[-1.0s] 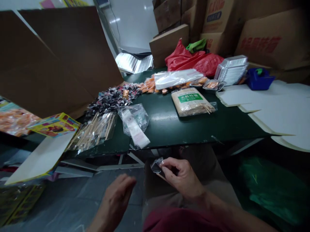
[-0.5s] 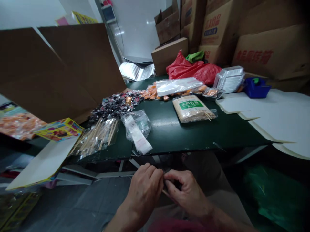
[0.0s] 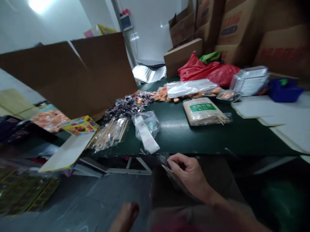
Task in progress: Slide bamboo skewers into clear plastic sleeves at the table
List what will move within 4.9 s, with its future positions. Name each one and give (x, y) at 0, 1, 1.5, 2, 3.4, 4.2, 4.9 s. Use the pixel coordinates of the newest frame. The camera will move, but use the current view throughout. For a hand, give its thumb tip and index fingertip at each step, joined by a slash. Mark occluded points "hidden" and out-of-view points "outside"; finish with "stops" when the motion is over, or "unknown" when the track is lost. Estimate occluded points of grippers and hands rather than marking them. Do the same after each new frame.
small bunch of bamboo skewers: hidden hidden (220, 115) (227, 119) (203, 117) (181, 122) (157, 134)
clear plastic sleeve: hidden hidden hidden hidden hidden (149, 136) (149, 157)
right hand: (172, 161)/(169, 165) (182, 157)/(183, 162) (219, 117)/(223, 118) (235, 122)/(234, 130) (218, 142)/(215, 148) (178, 120)/(178, 126) (157, 135)/(157, 140)

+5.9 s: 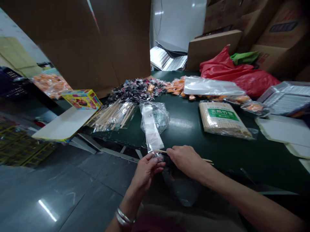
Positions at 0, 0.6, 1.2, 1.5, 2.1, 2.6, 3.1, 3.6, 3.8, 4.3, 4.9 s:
small bunch of bamboo skewers: (185, 156) (170, 154) (175, 168) (172, 163) hidden hidden (187, 214) (193, 211) (193, 210) (205, 211) (187, 217)
clear plastic sleeve: (157, 159) (159, 158) (163, 162) (166, 163) (161, 138) (165, 152) (185, 208) (191, 205) (192, 204) (200, 206) (186, 210)
left hand: (161, 158)/(160, 153) (163, 160)/(162, 161) (165, 148)/(163, 151) (165, 146)/(166, 146) (160, 153)/(161, 152) (144, 143)/(144, 147) (180, 157)/(167, 159) (178, 143)/(171, 145) (184, 151)/(178, 151) (175, 160)/(176, 167) (165, 175)/(170, 173)
right hand: (173, 156)/(171, 158) (165, 142)/(164, 140) (165, 152)/(160, 154) (170, 170)/(166, 161) (164, 128)/(163, 124) (153, 153)/(153, 144) (175, 160)/(174, 158) (183, 152)/(173, 155) (184, 155)/(173, 159) (185, 170)/(185, 185) (180, 164)/(170, 157)

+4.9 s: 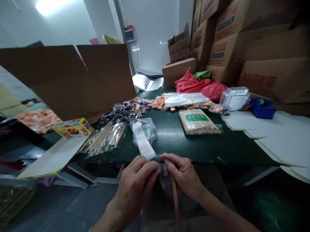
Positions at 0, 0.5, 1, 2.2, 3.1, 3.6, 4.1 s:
small bunch of bamboo skewers: (175, 200) (186, 202) (185, 203) (114, 156) hidden hidden hidden
clear plastic sleeve: (174, 195) (184, 198) (183, 199) (114, 155) hidden hidden hidden
small bunch of bamboo skewers: hidden hidden hidden hidden hidden (210, 122) (219, 127)
left hand: (154, 172)/(157, 170) (158, 156)/(159, 162) (155, 182)/(156, 179) (118, 129)/(116, 136) unknown
right hand: (165, 162)/(158, 160) (171, 168)/(162, 169) (173, 162)/(177, 163) (157, 210)/(147, 200) (211, 124)/(213, 122) (211, 123)/(213, 126) (226, 130)/(224, 135)

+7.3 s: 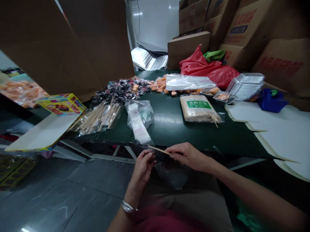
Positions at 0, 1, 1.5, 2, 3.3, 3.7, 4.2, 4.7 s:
small bunch of bamboo skewers: (167, 153) (163, 152) (163, 154) (163, 152) (170, 171) (174, 169) (178, 168) (176, 166)
clear plastic sleeve: (154, 158) (145, 151) (144, 153) (146, 151) (146, 155) stops
left hand: (154, 153)/(150, 152) (149, 152)/(146, 151) (147, 153)/(146, 152) (149, 152)/(143, 147) (148, 155)/(146, 155) (151, 155)/(150, 157) (154, 160)/(152, 157) (154, 160)/(151, 153)
right hand: (172, 157)/(165, 161) (165, 153)/(161, 157) (164, 154)/(160, 158) (162, 154)/(161, 157) (162, 165)/(163, 169) (165, 164)/(167, 167) (168, 164)/(168, 167) (168, 163)/(167, 169)

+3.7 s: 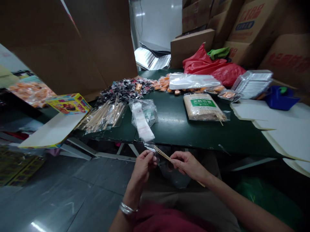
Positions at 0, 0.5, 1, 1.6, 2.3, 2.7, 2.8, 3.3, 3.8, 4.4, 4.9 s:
small bunch of bamboo skewers: (178, 166) (182, 165) (181, 163) (171, 177) (199, 197) (193, 189) (191, 187) (180, 172) (171, 167) (170, 174) hidden
clear plastic sleeve: (151, 151) (151, 151) (152, 151) (150, 153) (194, 201) (168, 170) (163, 165) (179, 169) (170, 165) (168, 169) (157, 164)
left hand: (155, 152)/(154, 154) (158, 157)/(156, 154) (158, 157)/(155, 151) (158, 159)/(154, 152) (174, 227)/outside (158, 170)/(160, 174) (159, 163)/(162, 166) (176, 151)/(174, 156) (166, 156)/(166, 163) (136, 171)/(140, 173) (154, 157)/(158, 160)
right hand: (169, 161)/(171, 164) (172, 161)/(172, 164) (172, 160)/(171, 165) (162, 165)/(165, 169) (187, 229)/(186, 220) (172, 183)/(166, 159) (165, 170)/(161, 161) (174, 149)/(170, 155) (170, 157)/(172, 171) (163, 150)/(163, 156) (158, 162)/(153, 168)

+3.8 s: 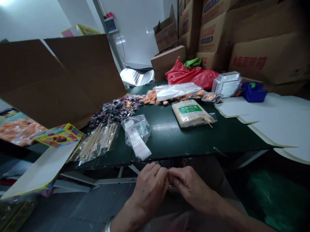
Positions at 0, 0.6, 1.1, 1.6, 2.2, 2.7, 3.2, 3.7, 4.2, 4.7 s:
small bunch of bamboo skewers: (172, 187) (172, 195) hidden hidden (80, 138) hidden hidden hidden hidden hidden
clear plastic sleeve: (170, 184) (170, 190) (158, 186) (150, 176) (80, 140) hidden hidden hidden hidden hidden
small bunch of bamboo skewers: hidden hidden hidden hidden hidden (209, 118) (210, 117) (221, 120) (233, 128) (171, 118)
left hand: (165, 174)/(167, 183) (138, 199)/(143, 200) (154, 178)/(158, 181) (126, 204)/(131, 194) (91, 136)/(88, 139) unknown
right hand: (169, 176)/(174, 190) (161, 168)/(162, 175) (159, 183)/(156, 191) (148, 164)/(146, 167) (163, 152)/(160, 155) (212, 120)/(215, 121) (216, 119)/(217, 124) (236, 130)/(234, 140) (252, 142)/(253, 157) (203, 148)/(197, 146)

